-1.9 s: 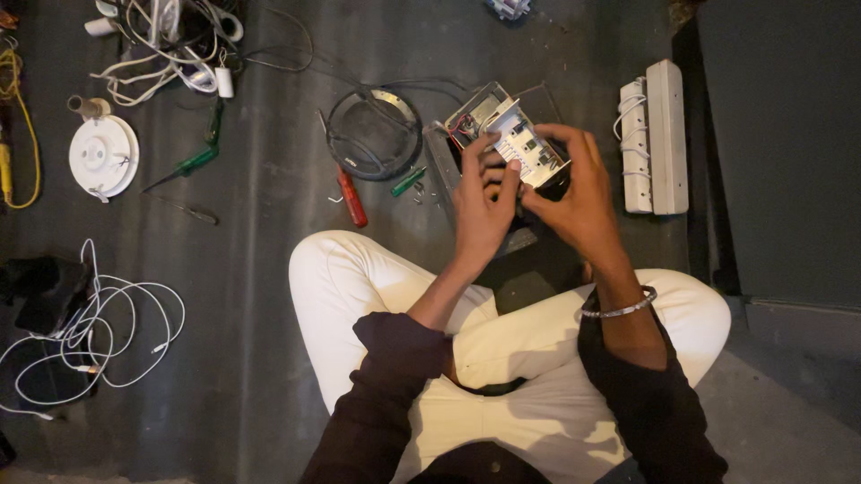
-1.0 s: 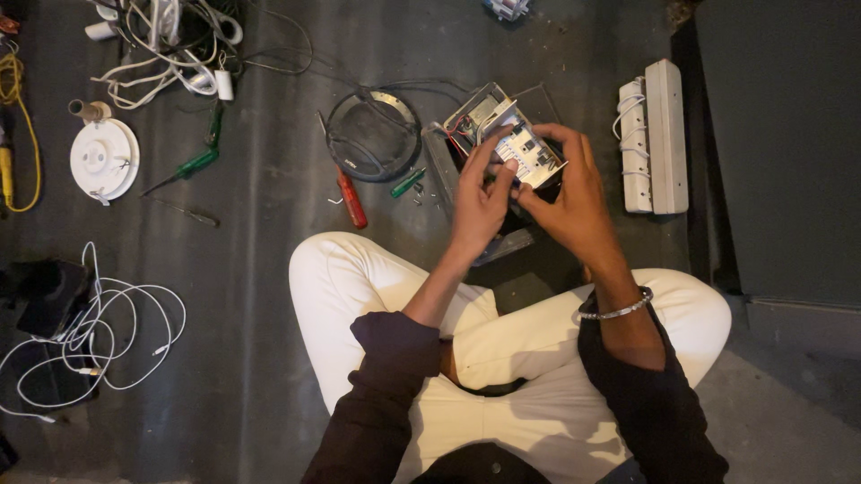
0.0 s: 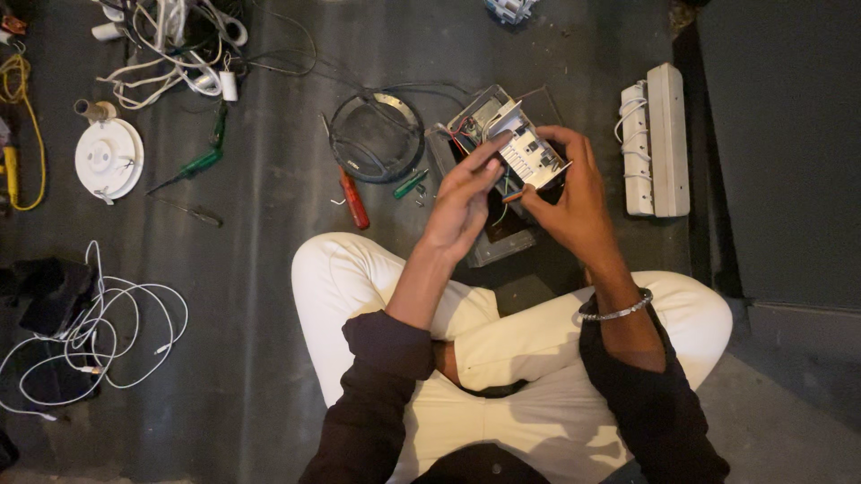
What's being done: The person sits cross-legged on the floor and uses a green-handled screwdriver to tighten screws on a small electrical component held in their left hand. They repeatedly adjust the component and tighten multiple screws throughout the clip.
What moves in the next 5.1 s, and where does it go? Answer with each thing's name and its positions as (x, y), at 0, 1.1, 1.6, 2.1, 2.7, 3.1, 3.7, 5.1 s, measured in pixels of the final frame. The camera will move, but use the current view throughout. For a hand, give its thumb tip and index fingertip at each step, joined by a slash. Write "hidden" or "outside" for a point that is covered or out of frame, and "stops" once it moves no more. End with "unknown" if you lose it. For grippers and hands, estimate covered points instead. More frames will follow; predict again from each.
left hand: (496, 164)/(511, 137) (494, 169)/(507, 138) (508, 183)/(526, 157) (510, 184)/(527, 157) (512, 185)/(529, 155) (497, 177)/(526, 169) (494, 170)/(541, 169) (491, 176)/(533, 171)

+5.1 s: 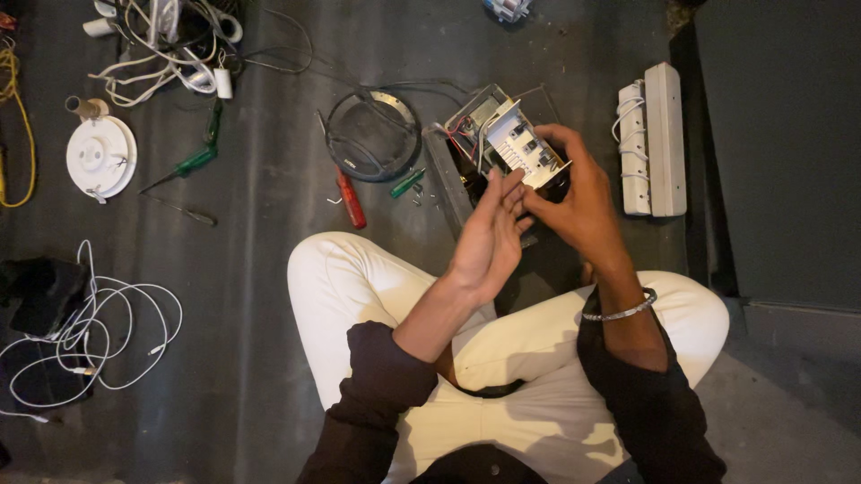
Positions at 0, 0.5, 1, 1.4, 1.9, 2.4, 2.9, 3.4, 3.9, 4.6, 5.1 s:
left hand: (489, 175)/(531, 170) (490, 175)/(546, 172) (490, 174)/(547, 171) (492, 173)/(547, 170) (492, 173)/(545, 173) (491, 174)/(544, 175) (489, 171)/(545, 171) (493, 179)/(539, 172) (492, 168)/(544, 170) (427, 148)/(441, 147) (404, 161)/(402, 153)
right hand: (524, 191)/(542, 131) (525, 193)/(542, 130) (523, 191)/(544, 131) (524, 189)/(543, 131) (528, 188)/(545, 131) (528, 190)/(547, 132) (527, 191)/(543, 133) (524, 192)/(543, 132) (526, 191)/(544, 133) (516, 185)/(554, 131) (504, 188)/(513, 179)

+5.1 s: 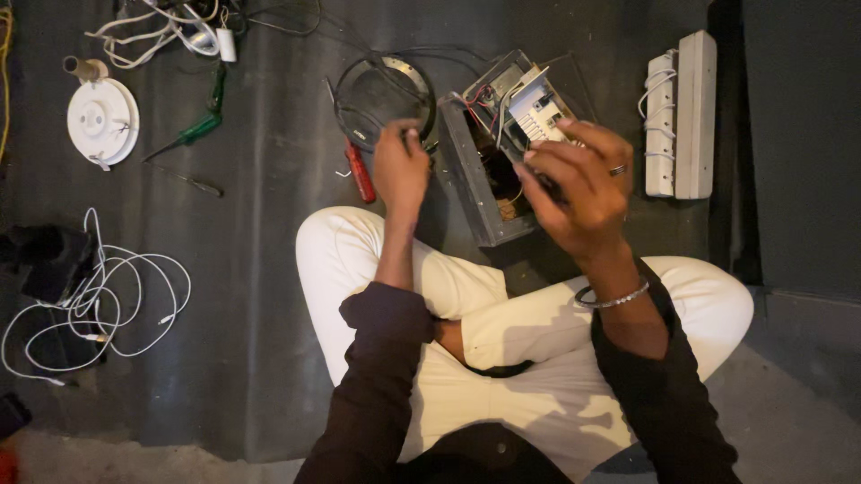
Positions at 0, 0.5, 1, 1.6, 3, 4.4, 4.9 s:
green-handled screwdriver: hidden hidden hidden (424, 128) (521, 177) (571, 171) (572, 170)
left hand: (413, 133)/(410, 125) (440, 174)/(429, 151) (431, 170)/(427, 165) (429, 131)/(415, 112) (432, 163)/(424, 164) (483, 144)/(492, 133) (487, 145)/(495, 136)
right hand: (520, 167)/(531, 157) (510, 171)/(513, 164) (516, 172)/(515, 163) (515, 173)/(515, 161) (494, 179)/(519, 159) (549, 168)/(602, 158) (549, 168)/(602, 154)

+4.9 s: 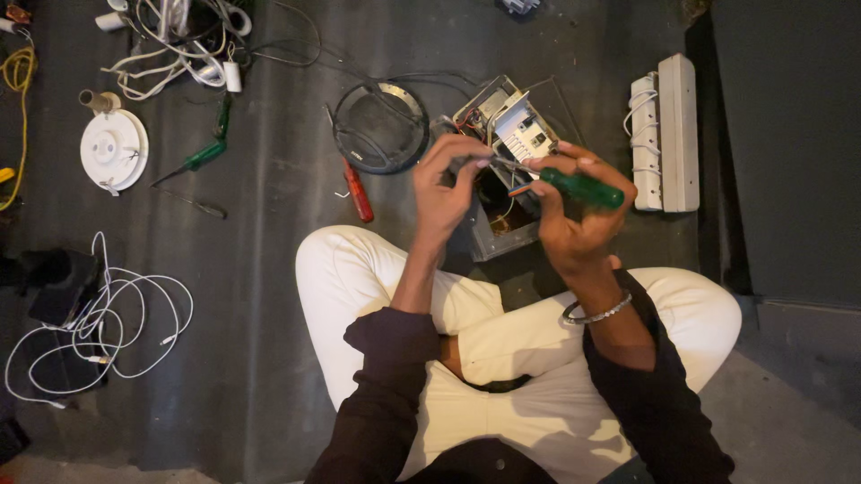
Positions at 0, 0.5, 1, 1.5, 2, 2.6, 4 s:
green-handled screwdriver: (556, 180) (560, 180) (562, 182) (558, 181) (570, 170) (576, 159) (554, 137)
small metal screw: (491, 157) (485, 158) (484, 159) (486, 158) (500, 160) (511, 159) hidden
left hand: (478, 161)/(484, 152) (479, 155)/(482, 149) (480, 157)/(488, 154) (479, 156)/(487, 153) (496, 163)/(497, 158) (499, 163)/(507, 150) (522, 151)/(525, 131)
right hand: (535, 179)/(583, 164) (537, 181)/(586, 170) (538, 181)/(589, 172) (535, 180)/(583, 174) (548, 172)/(593, 155) (560, 163)/(595, 117) (559, 141)/(551, 110)

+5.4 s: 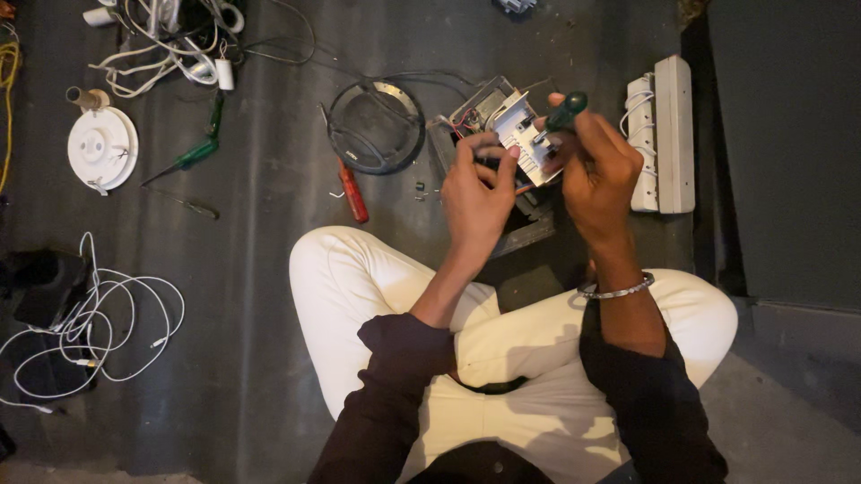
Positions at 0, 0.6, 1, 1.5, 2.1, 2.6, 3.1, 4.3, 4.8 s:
green-handled screwdriver: (558, 118) (561, 106) (556, 100) (550, 104) (542, 111) (552, 106) (554, 114) (562, 118) (561, 116)
left hand: (514, 153)/(493, 142) (526, 158)/(539, 154) (528, 161)/(540, 154) (527, 162)/(539, 156) (526, 161)/(539, 158) (525, 162)/(536, 161) (523, 161)/(532, 158) stops
right hand: (572, 137)/(561, 92) (568, 116)/(559, 89) (567, 113)/(553, 90) (560, 121)/(551, 94) (554, 126)/(545, 102) (553, 127)/(584, 70) (554, 132)/(565, 85) (544, 127)/(566, 93) (548, 120)/(567, 89)

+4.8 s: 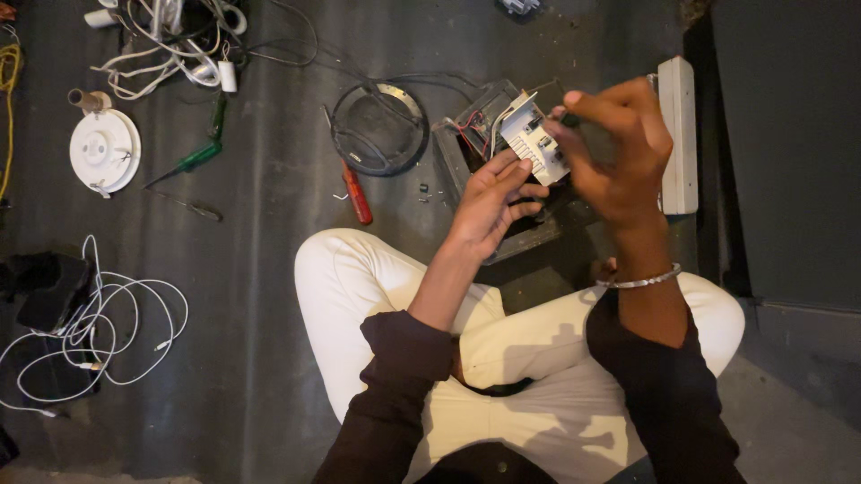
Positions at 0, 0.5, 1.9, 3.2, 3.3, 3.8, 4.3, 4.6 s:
right hand: (555, 124)/(575, 93) (561, 122)/(577, 97) (554, 124)/(593, 86) (568, 117)/(580, 85) (568, 114)/(583, 81) (565, 126)/(583, 87) (562, 127)/(579, 90) (559, 117)/(591, 84)

